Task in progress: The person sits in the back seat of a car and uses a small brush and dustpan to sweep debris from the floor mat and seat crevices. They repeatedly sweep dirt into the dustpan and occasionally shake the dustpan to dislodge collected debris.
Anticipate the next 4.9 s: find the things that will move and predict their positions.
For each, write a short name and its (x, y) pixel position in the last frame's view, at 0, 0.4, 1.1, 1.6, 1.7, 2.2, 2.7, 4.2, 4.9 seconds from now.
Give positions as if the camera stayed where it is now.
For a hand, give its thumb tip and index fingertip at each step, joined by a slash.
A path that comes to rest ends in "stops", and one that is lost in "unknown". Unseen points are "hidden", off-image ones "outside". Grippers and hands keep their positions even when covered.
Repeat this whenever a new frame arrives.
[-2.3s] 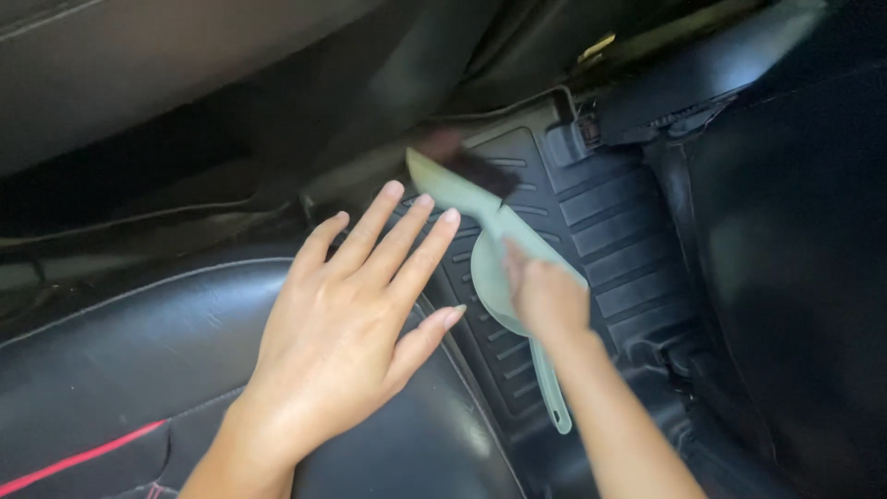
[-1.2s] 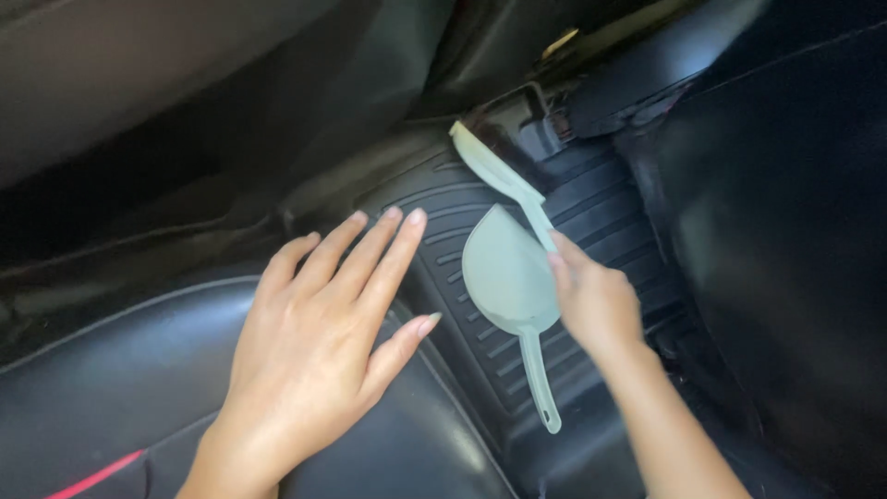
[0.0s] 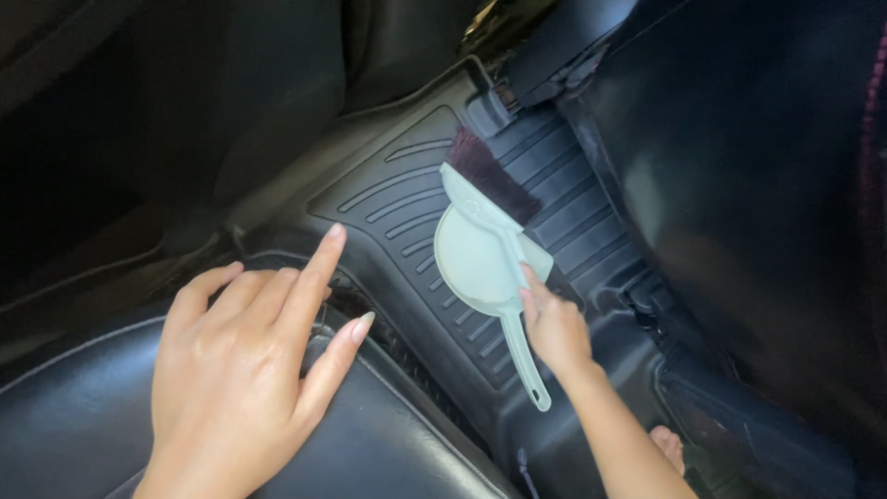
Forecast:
pale green hand brush: (493, 211) (491, 212) (582, 227) (584, 353) (589, 350) (580, 384) (597, 367) (585, 386) (562, 355)
left hand: (361, 318)/(336, 234) (366, 319)/(340, 237) (326, 266)/(319, 222) (295, 238)/(302, 226) (290, 234)/(297, 224) (273, 226)/(277, 219) (265, 220)/(265, 220) (258, 243)/(268, 241) (263, 245)/(271, 244)
right hand: (523, 295)/(524, 265) (516, 300)/(519, 272) (603, 327)/(610, 296) (609, 420)/(606, 394) (620, 426)/(615, 395) (616, 458)/(602, 421) (615, 437)/(641, 415) (608, 459)/(598, 432) (585, 421)/(572, 397)

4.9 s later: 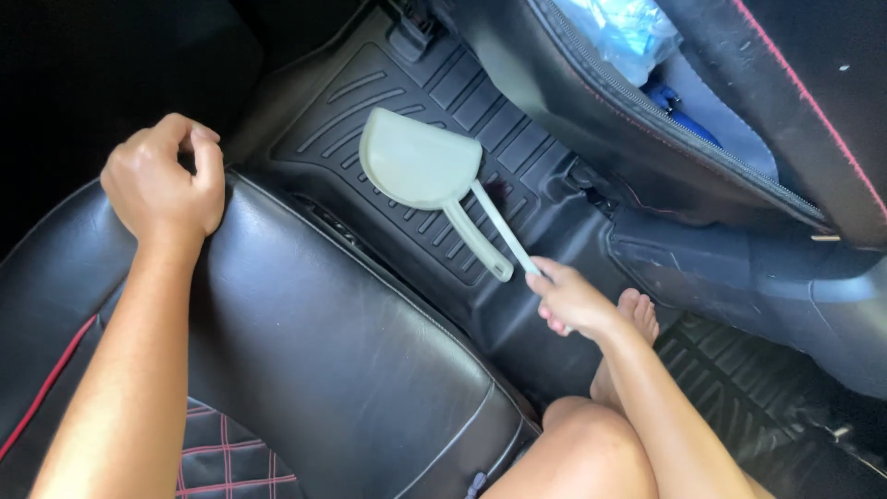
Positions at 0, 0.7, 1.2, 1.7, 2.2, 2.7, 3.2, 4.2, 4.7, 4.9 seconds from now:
pale green hand brush: (504, 227) (517, 235) (503, 262) (565, 290) (566, 319) (545, 306) (550, 226) (548, 150) (532, 148) (521, 153)
left hand: (200, 140)/(211, 145) (195, 139)/(204, 146) (192, 133)/(191, 154) (197, 125)/(194, 146) (190, 128)/(196, 136) (197, 127)/(199, 142) (196, 131)/(203, 142) (205, 140)/(212, 147) (215, 133)/(210, 154) (247, 127)/(239, 126)
right hand: (530, 277)/(524, 266) (560, 283)/(553, 268) (556, 305)/(544, 292) (613, 356)/(597, 334) (646, 376)/(620, 366) (590, 361)/(586, 342) (581, 283)/(580, 286) (563, 193)/(560, 201) (552, 189)/(551, 188) (546, 206)/(547, 203)

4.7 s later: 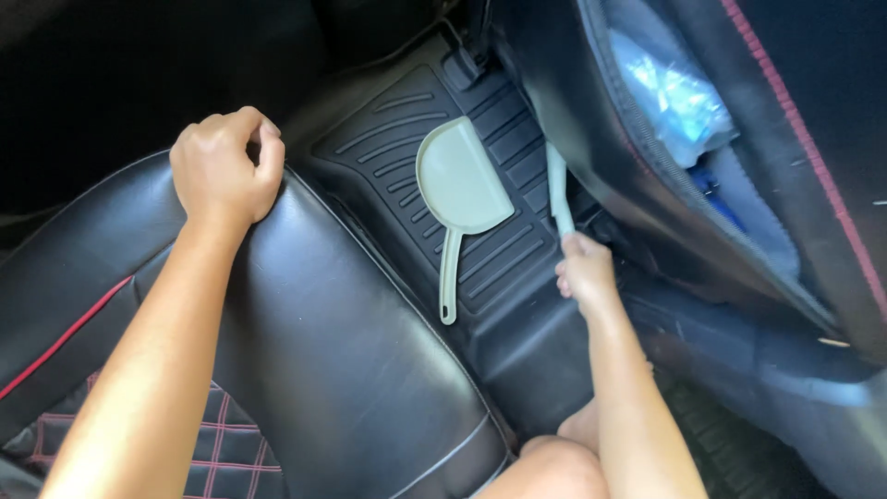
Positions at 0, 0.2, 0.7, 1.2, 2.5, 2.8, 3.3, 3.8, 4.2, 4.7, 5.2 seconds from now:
pale green hand brush: (559, 194) (546, 196) (585, 220) (587, 205) (544, 208) (561, 190) (521, 215) (545, 207) (579, 205) (522, 218) (519, 216)
left hand: (272, 126)/(262, 144) (304, 127)/(295, 124) (417, 169)/(417, 153) (418, 174)/(415, 157) (404, 150)/(395, 146) (403, 151)/(393, 148) stops
right hand: (570, 236)/(568, 235) (561, 251)/(562, 248) (580, 238)/(590, 235) (583, 220)/(594, 231) (566, 261)/(572, 258) (581, 249)/(588, 242) (549, 270)/(554, 263) (563, 260)/(566, 260) (581, 247)/(590, 240) (548, 268)/(553, 260) (548, 271)/(552, 261)

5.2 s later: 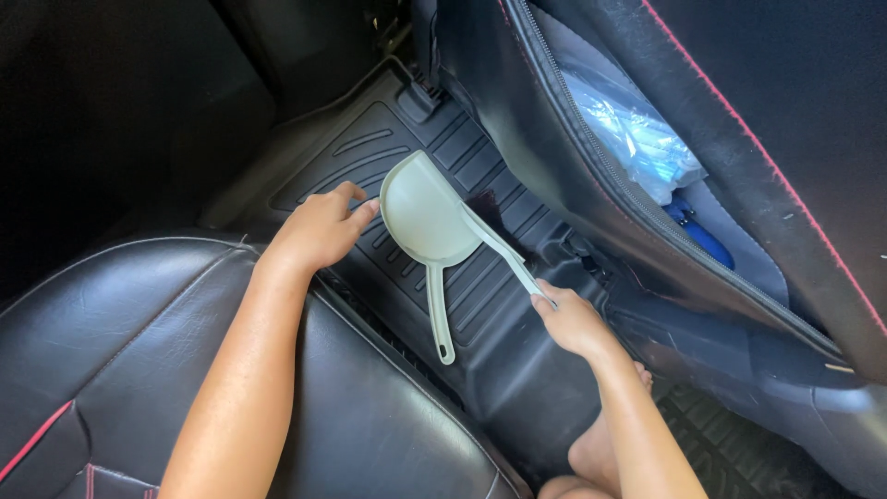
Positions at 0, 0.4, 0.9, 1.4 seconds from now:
pale green hand brush: (499, 243) (516, 217) (503, 233) (475, 211)
right hand: (537, 295)/(538, 283) (563, 278)/(564, 267) (527, 306)/(535, 284) (497, 292)/(515, 258)

